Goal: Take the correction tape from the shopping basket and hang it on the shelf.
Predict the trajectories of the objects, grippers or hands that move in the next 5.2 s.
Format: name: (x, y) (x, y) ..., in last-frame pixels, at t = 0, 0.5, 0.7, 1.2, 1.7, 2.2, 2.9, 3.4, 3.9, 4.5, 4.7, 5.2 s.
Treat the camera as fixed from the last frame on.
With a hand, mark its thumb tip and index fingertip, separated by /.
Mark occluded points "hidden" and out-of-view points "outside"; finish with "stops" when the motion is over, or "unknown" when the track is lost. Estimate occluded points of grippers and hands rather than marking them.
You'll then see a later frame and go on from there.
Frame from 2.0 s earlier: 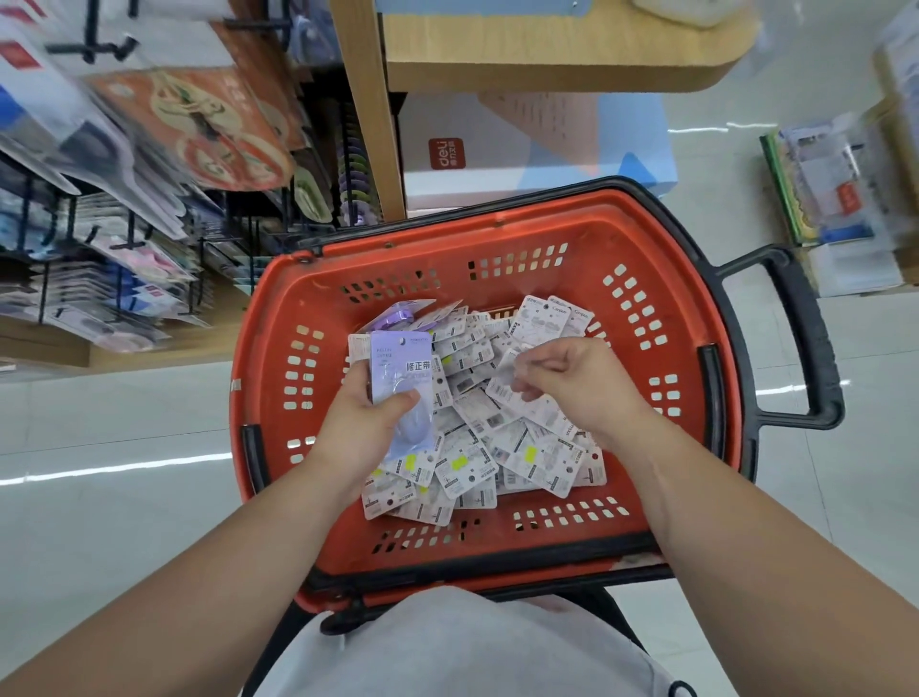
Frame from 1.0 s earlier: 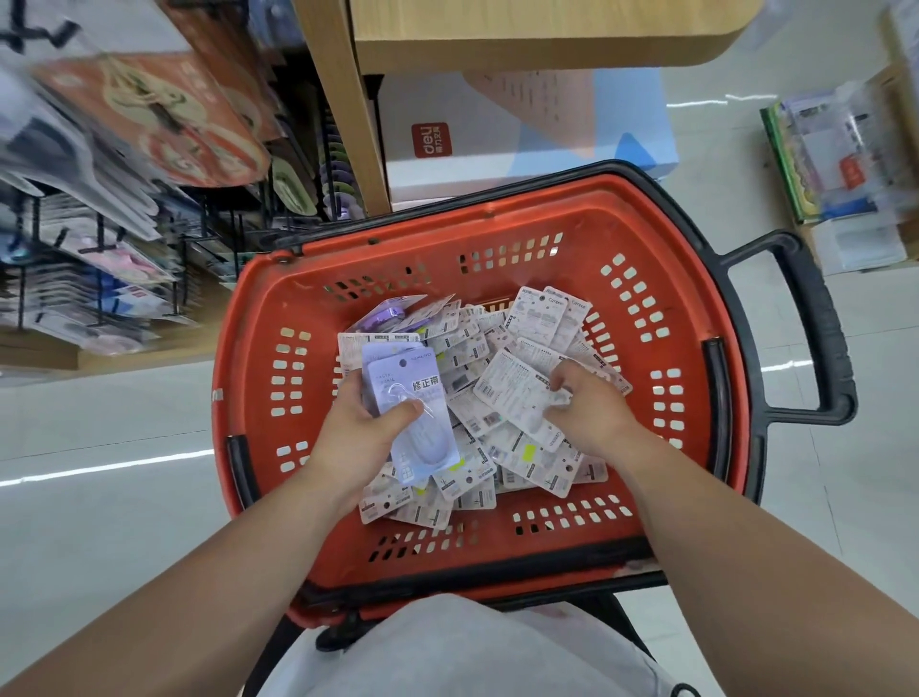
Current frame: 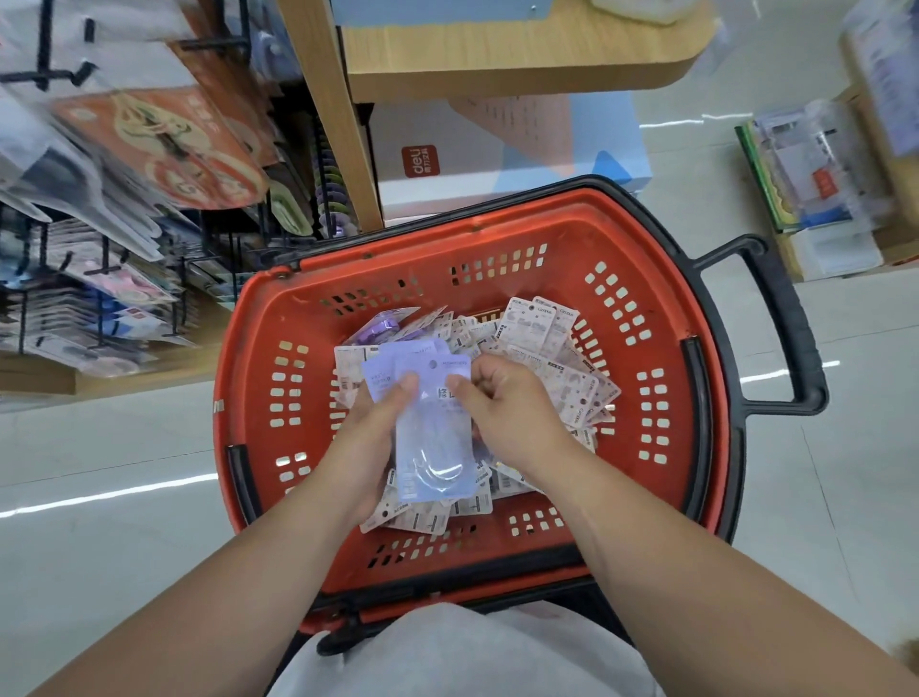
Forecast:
stack of lavender correction tape packs: (409, 400) (425, 406) (408, 417) (381, 406) (430, 418) (400, 414) (387, 400) (413, 400) (380, 390) (394, 380) (331, 404) outside
lavender correction tape pack: (434, 430) (436, 416) (414, 429) (385, 413) hidden hidden hidden hidden hidden hidden hidden hidden
lavender correction tape pack: hidden (505, 399) (500, 398) (475, 405) (445, 420) (409, 419) (396, 403) hidden hidden hidden hidden hidden
lavender correction tape pack: hidden hidden hidden hidden hidden (529, 370) (488, 366) (435, 397) (398, 386) (415, 373) (349, 394) outside
lavender correction tape pack: hidden hidden hidden hidden hidden hidden hidden hidden (519, 311) (460, 343) (386, 375) outside
left hand: (429, 384)/(436, 368) (451, 405)/(428, 371) (433, 415)/(411, 380) (403, 393)/(374, 366) (463, 423)/(462, 381) (433, 413)/(402, 375) (423, 398)/(395, 357) (438, 400)/(431, 366) (400, 388)/(380, 357) (425, 375)/(412, 336) (354, 398)/(353, 348) outside
right hand: (452, 377)/(463, 400) (535, 382)/(544, 368) (500, 397)/(547, 364) (489, 393)/(498, 381) (458, 391)/(472, 375) (537, 374)/(543, 361) (508, 330)/(498, 327) (455, 339)/(461, 360) (522, 339)/(522, 346) (459, 357)/(465, 327) (389, 384)/(391, 343) outside

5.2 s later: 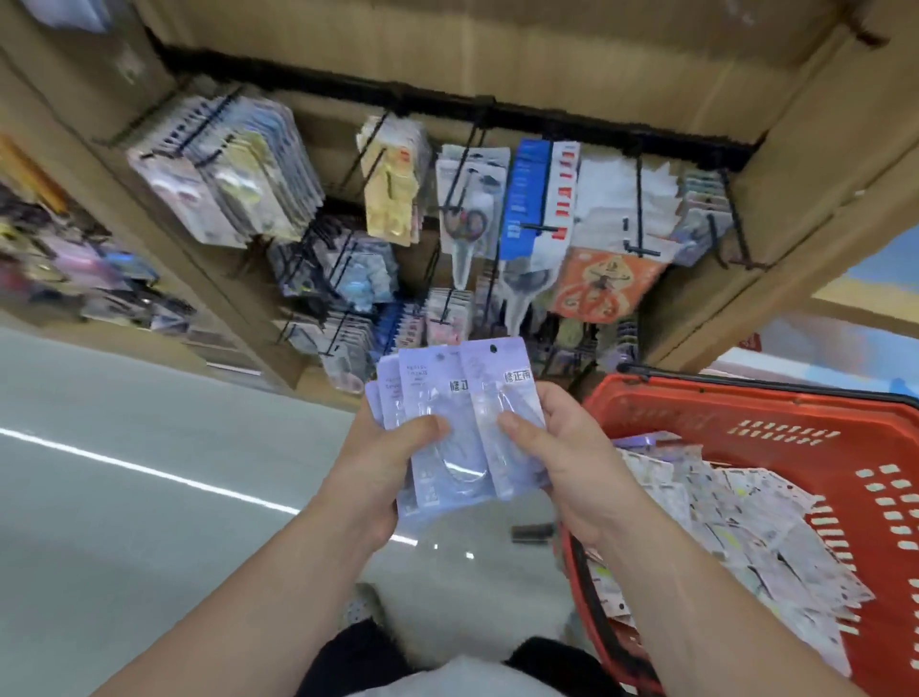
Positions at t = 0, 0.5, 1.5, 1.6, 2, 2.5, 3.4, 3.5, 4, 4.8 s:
stack of lavender correction tape packs: (428, 431) (37, 299) outside outside outside outside outside outside outside outside
lavender correction tape pack: (442, 425) outside outside outside outside outside outside outside outside outside
lavender correction tape pack: (505, 415) (15, 221) outside outside outside outside stops
left hand: (443, 431)/(442, 392) (29, 290)/(55, 248) outside outside outside outside outside outside outside outside
right hand: (497, 420)/(499, 400) (195, 277)/(178, 262) outside outside outside outside outside outside outside outside

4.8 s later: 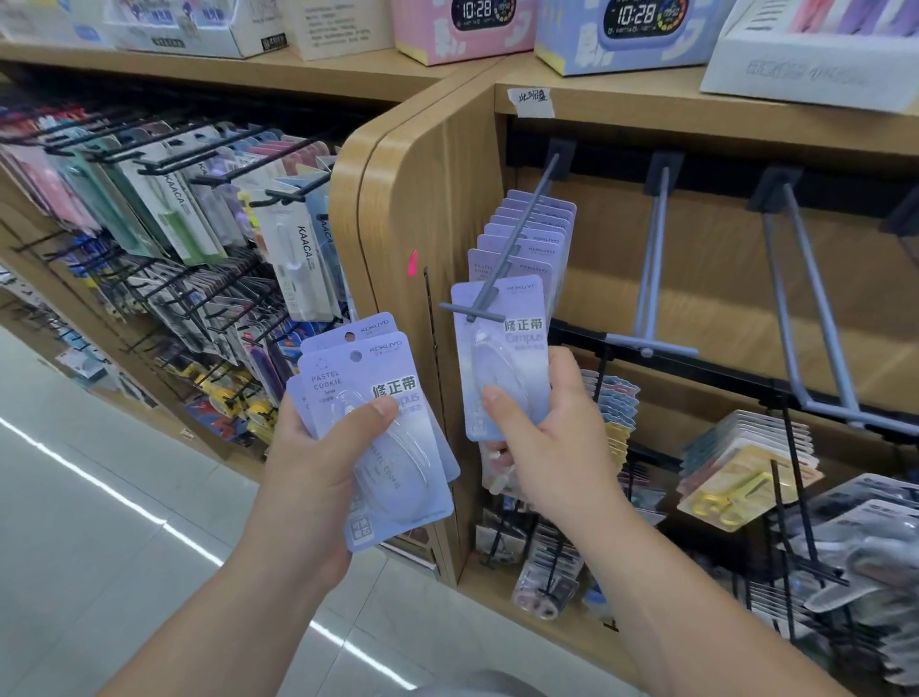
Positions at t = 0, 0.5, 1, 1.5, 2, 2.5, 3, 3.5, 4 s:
stack of lavender correction tape packs: (376, 434) (402, 431) (403, 443) (378, 430) (408, 432) (416, 429) (392, 425) (400, 430) (431, 421)
lavender correction tape pack: hidden hidden hidden hidden hidden hidden (392, 425) (413, 432) (461, 417)
lavender correction tape pack: hidden hidden hidden (381, 438) (410, 438) (456, 420) (493, 381) (506, 343) (499, 298)
lavender correction tape pack: (382, 441) (402, 437) (456, 422) (493, 381) (515, 328) (500, 295) (500, 295) hidden hidden
lavender correction tape pack: (503, 356) (498, 311) (498, 311) (498, 311) hidden hidden hidden hidden hidden
left hand: (384, 411)/(367, 370) (414, 410)/(405, 370) (421, 434)/(408, 369) (405, 424)/(366, 363) (441, 429)/(401, 367) (442, 416)/(427, 368) (403, 420)/(386, 366) (418, 436)/(390, 373) (466, 412)/(432, 367)
right hand: (488, 384)/(506, 355) (451, 443)/(483, 398) (462, 458)/(457, 407) (496, 414)/(499, 385) (534, 369)/(558, 352) (462, 450)/(475, 412) (501, 409)/(512, 379) (510, 365)/(517, 359) (453, 455)/(463, 413)

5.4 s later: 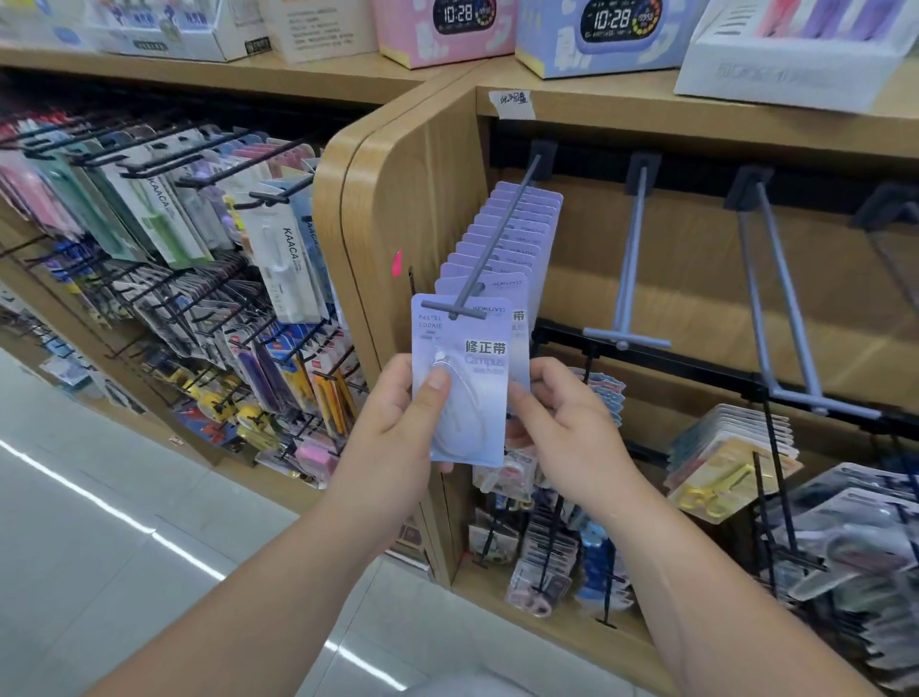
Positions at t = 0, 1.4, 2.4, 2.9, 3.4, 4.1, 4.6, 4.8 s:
left hand: (437, 367)/(459, 368) (684, 627)/(680, 638) outside outside outside outside outside outside
right hand: (510, 385)/(500, 380) outside outside outside outside outside outside outside

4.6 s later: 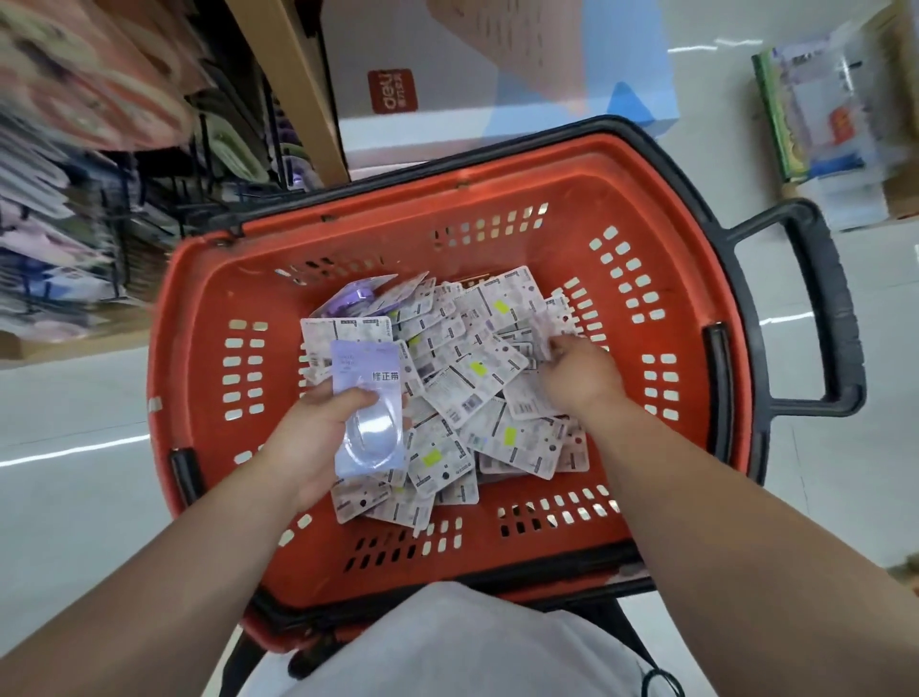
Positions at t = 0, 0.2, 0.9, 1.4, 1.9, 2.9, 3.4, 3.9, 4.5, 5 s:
bunch of purple correction tape packs: (369, 407) (365, 399) (427, 398) (360, 402) (372, 370) (399, 407) (343, 427) (329, 417) (358, 438) (336, 445)
lavender correction tape pack: (544, 345) (545, 358) (454, 391) (369, 398) (381, 356) hidden hidden hidden hidden hidden
lavender correction tape pack: hidden hidden hidden (526, 365) (453, 416) (416, 405) (346, 427) (333, 418) hidden hidden
white pack of purple correction tape: hidden hidden hidden hidden hidden hidden (499, 435) (469, 382) (368, 438) (345, 442)
left hand: (370, 402)/(385, 383) (375, 381)/(380, 362) (460, 409)/(448, 361) (360, 402)/(359, 379) (376, 374)/(372, 349) (413, 420)/(403, 369) (371, 429)/(353, 392) (365, 424)/(321, 373) (393, 434)/(381, 393) (370, 435)/(346, 401)
right hand: (544, 362)/(546, 350) (582, 350)/(572, 359) (465, 302)/(486, 310) (519, 371)/(527, 352) (418, 378)/(423, 339) (404, 380)/(433, 334) (511, 485)/(492, 391) (492, 339)/(491, 353) (499, 392)/(522, 371) (490, 406)/(480, 412)

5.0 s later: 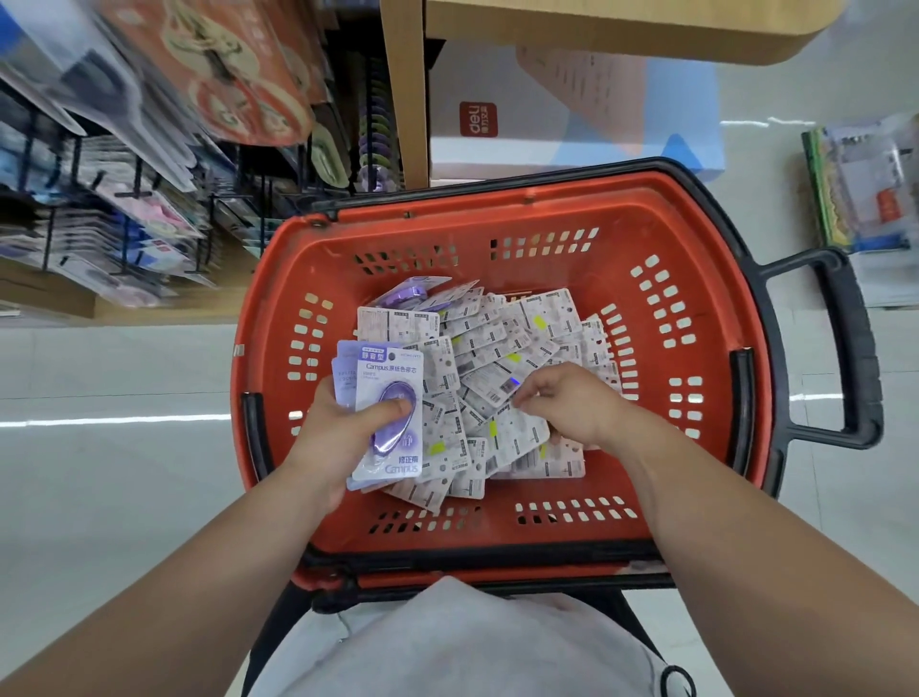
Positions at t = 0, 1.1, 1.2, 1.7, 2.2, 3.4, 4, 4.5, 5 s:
bunch of purple correction tape packs: (381, 414) (387, 405) (371, 401) (313, 376) (326, 369) (299, 356) (263, 385) outside outside
white pack of purple correction tape: (389, 412) (359, 393) (338, 384) (272, 356) (283, 347) (227, 342) (171, 376) outside hidden
white pack of purple correction tape: (513, 435) (411, 405) (393, 404) (336, 380) (353, 375) (277, 353) (230, 378) outside outside
white pack of purple correction tape: hidden hidden hidden (445, 303) (454, 322) (342, 352) (310, 371) outside outside
white pack of purple correction tape: (408, 293) (408, 293) (408, 293) (408, 293) (408, 293) (427, 293) (418, 306) (113, 367) outside
left hand: (413, 408)/(394, 378) (412, 399)/(406, 356) (398, 399)/(390, 356) (337, 378)/(332, 320) (366, 363)/(340, 323) (315, 358)/(301, 309) (279, 378)/(254, 329) outside outside
right hand: (522, 403)/(512, 407) (409, 339)/(420, 349) (389, 330)/(399, 348) (470, 302)/(468, 294) (508, 283)/(507, 293) (449, 293)/(448, 276) (450, 260)/(446, 265) (119, 348)/(98, 352) outside

